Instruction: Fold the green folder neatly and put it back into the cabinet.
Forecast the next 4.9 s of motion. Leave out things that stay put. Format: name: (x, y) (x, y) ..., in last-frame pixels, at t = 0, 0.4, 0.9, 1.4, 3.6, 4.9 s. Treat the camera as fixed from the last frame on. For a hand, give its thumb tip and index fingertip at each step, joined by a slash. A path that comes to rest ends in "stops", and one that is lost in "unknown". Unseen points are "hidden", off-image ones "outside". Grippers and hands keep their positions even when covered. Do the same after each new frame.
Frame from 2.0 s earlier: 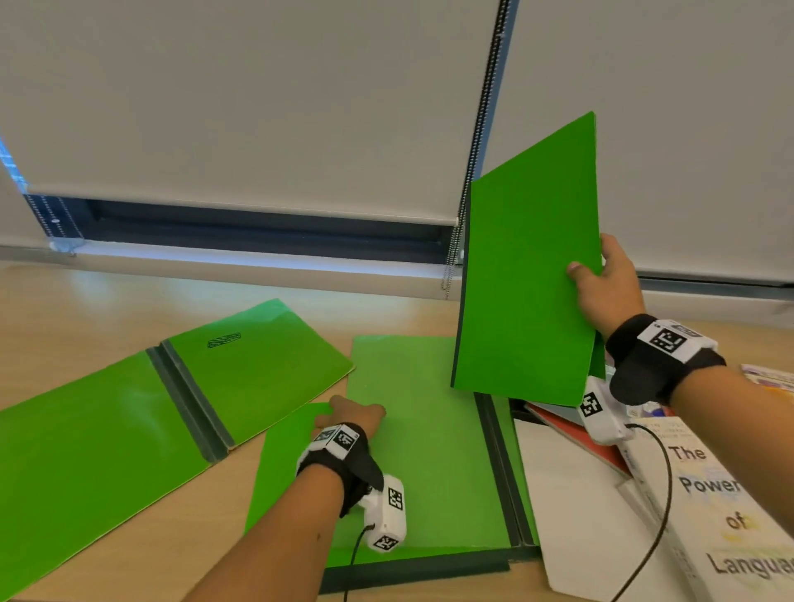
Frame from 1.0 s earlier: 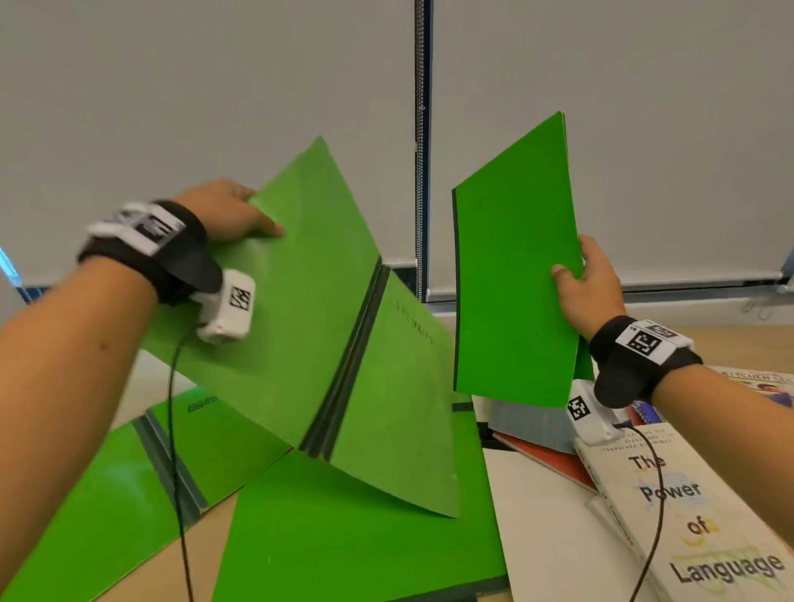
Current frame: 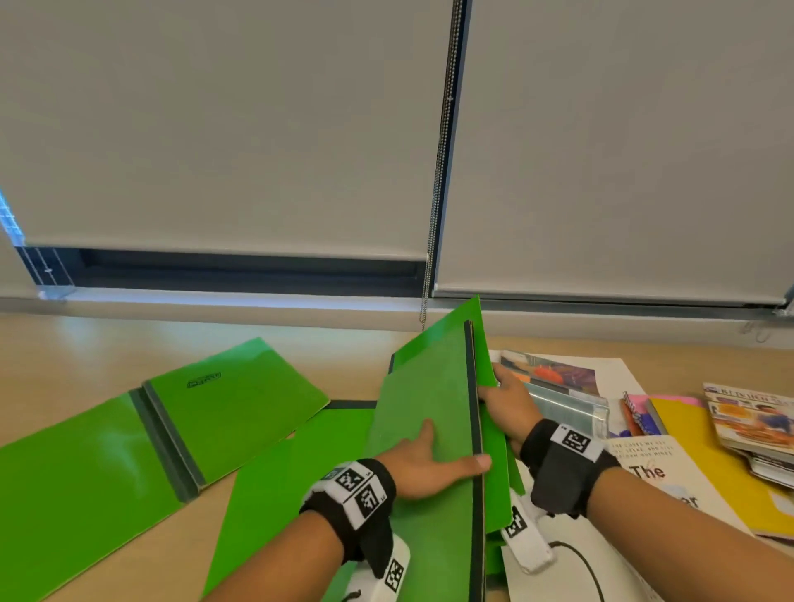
bright green folder with dark spine: (478, 360) (452, 302) (423, 378) (450, 291) outside (396, 543)
light green folder with dark spine: (424, 434) (405, 388) (373, 408) (301, 378) hidden hidden
left hand: (495, 450)/(432, 419) (463, 436)/(435, 373) (407, 381)/(405, 340) (266, 353)/(263, 316) outside unknown
right hand: (470, 387)/(465, 369) (448, 351)/(444, 327) (418, 340)/(412, 306) (522, 275)/(516, 248) outside/(667, 552) (441, 582)/(439, 579)

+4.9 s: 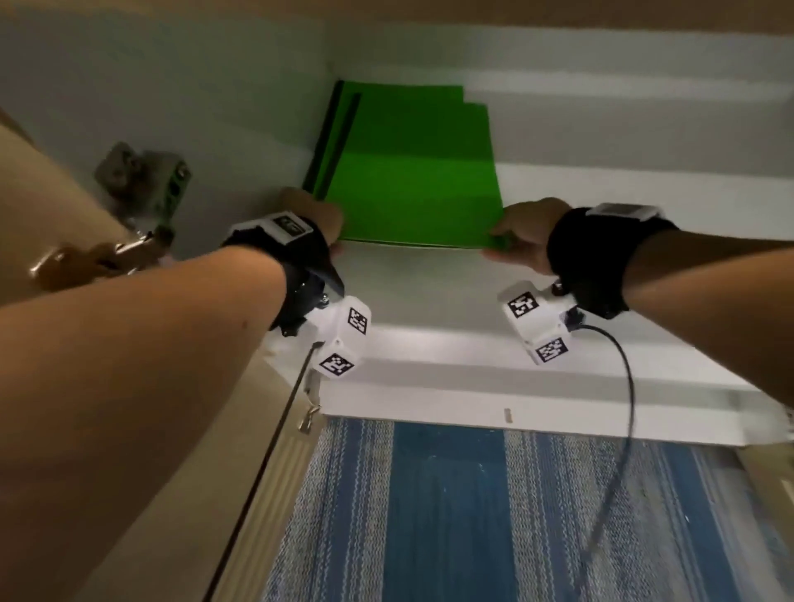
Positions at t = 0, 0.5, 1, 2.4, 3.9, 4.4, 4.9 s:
bright green folder with dark spine: (416, 174) (399, 158) (384, 180) hidden hidden hidden hidden
right hand: (492, 235)/(489, 227) (447, 210)/(476, 230) (455, 208)/(457, 197) unknown

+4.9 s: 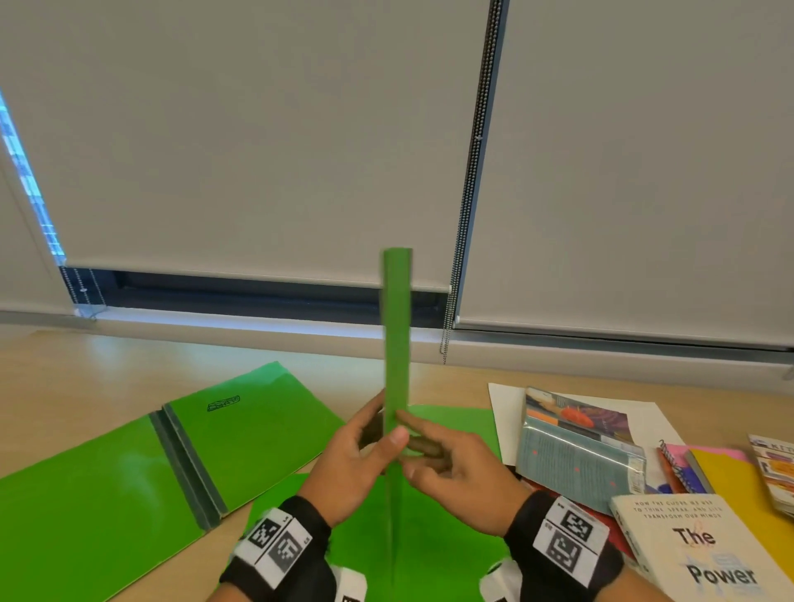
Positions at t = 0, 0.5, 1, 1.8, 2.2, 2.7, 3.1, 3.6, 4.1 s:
bright green folder with dark spine: (397, 391) (353, 401) (364, 386) (393, 361) (375, 399) (393, 377) (320, 436) (276, 450) (280, 457)
bright green folder with dark spine: (416, 546) (416, 546) (416, 546) (416, 546) (416, 546) (416, 546) (416, 546) (416, 546) (337, 600)
left hand: (415, 435)/(408, 400) (380, 437)/(395, 422) (387, 438)/(400, 410) (257, 373)/(258, 360) (276, 347)/(281, 343) (403, 423)/(392, 392) (285, 436)/(285, 426) (215, 525)/(199, 496) (233, 545)/(208, 533)
right hand: (402, 471)/(394, 408) (366, 500)/(365, 449) (377, 484)/(367, 434) (554, 349)/(543, 357) (477, 367)/(459, 348) (408, 443)/(402, 384) (434, 454)/(449, 414) (368, 484)/(370, 453) outside

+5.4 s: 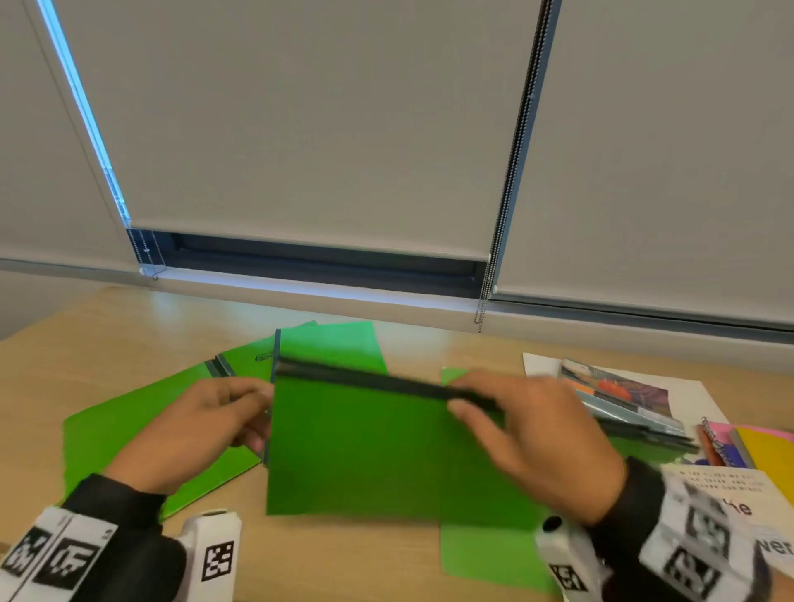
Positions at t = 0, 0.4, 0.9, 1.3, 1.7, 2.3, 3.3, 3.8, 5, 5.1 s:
bright green folder with dark spine: (416, 449) (462, 431) (482, 484) (460, 477) (458, 478) (498, 441) (491, 467) (452, 343) (328, 379) (327, 379)
left hand: (280, 396)/(289, 413) (325, 382)/(350, 358) (407, 440)/(427, 416) (342, 415)/(371, 408) (341, 400)/(334, 374) (399, 379)/(410, 373) (412, 334)/(379, 311) (344, 369)/(352, 372) (283, 447)/(267, 428) (280, 452)/(267, 427)
right hand: (452, 423)/(446, 416) (491, 323)/(504, 353) (443, 384)/(430, 377) (465, 565)/(417, 501) (508, 407)/(481, 384) (457, 352)/(450, 320) (471, 380)/(488, 386) (498, 335)/(517, 286) (390, 413)/(389, 405) (387, 423)/(390, 403)

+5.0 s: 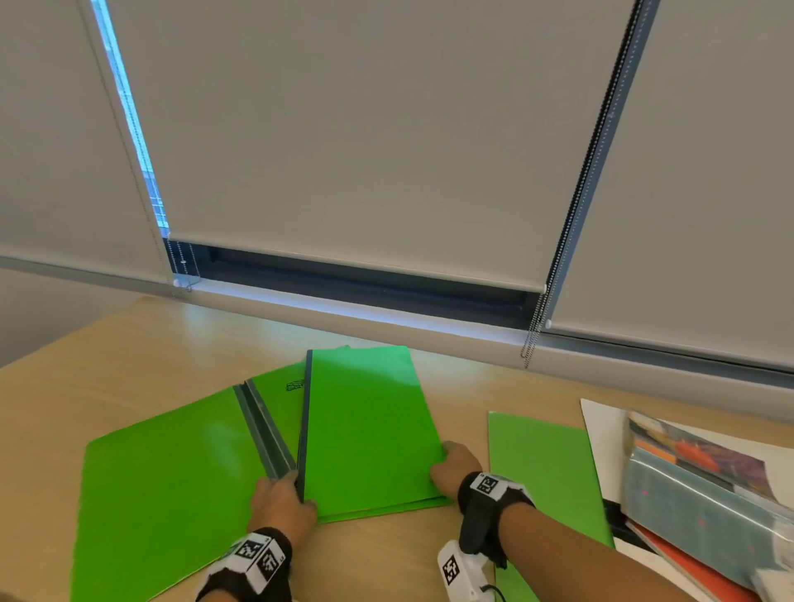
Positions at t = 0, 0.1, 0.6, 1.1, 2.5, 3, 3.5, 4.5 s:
bright green folder with dark spine: (370, 431) (367, 430) (379, 445) (378, 479) (371, 490) stops
light green folder with dark spine: (546, 478) (546, 478) (546, 478) (546, 526) (551, 542) (559, 414) (504, 451) (470, 493)
left hand: (313, 499)/(296, 472) (310, 505)/(296, 471) (316, 495)/(309, 492) (309, 545)/(283, 513) (541, 581)/(525, 579) (584, 479)/(604, 452) (591, 554)/(550, 472) (526, 561)/(497, 472)
right hand: (434, 467)/(431, 455) (430, 480)/(431, 453) (450, 503)/(457, 457) (491, 594)/(513, 535) (567, 600)/(568, 557) (613, 487)/(572, 426) (559, 486)/(514, 501) (513, 492)/(485, 522)

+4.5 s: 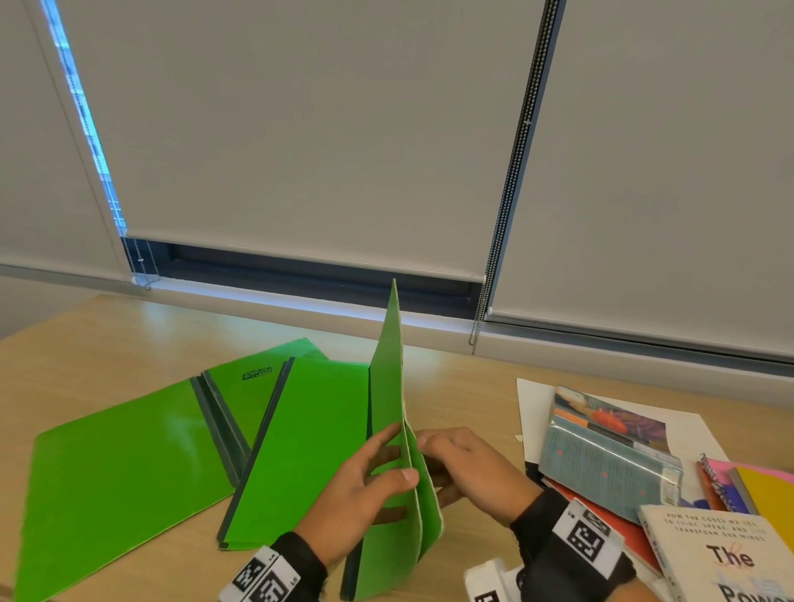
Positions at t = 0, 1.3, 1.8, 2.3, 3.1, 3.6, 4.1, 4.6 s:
light green folder with dark spine: (392, 447) (390, 339) (405, 430) (368, 463) (326, 455) (373, 401) (410, 406) (418, 432)
right hand: (416, 434)/(393, 461) (459, 404)/(452, 384) (470, 458)/(471, 431) (430, 499)/(431, 473) (374, 493)/(398, 465) (444, 414)/(439, 393) (492, 411)/(485, 374) (491, 459)/(486, 423)

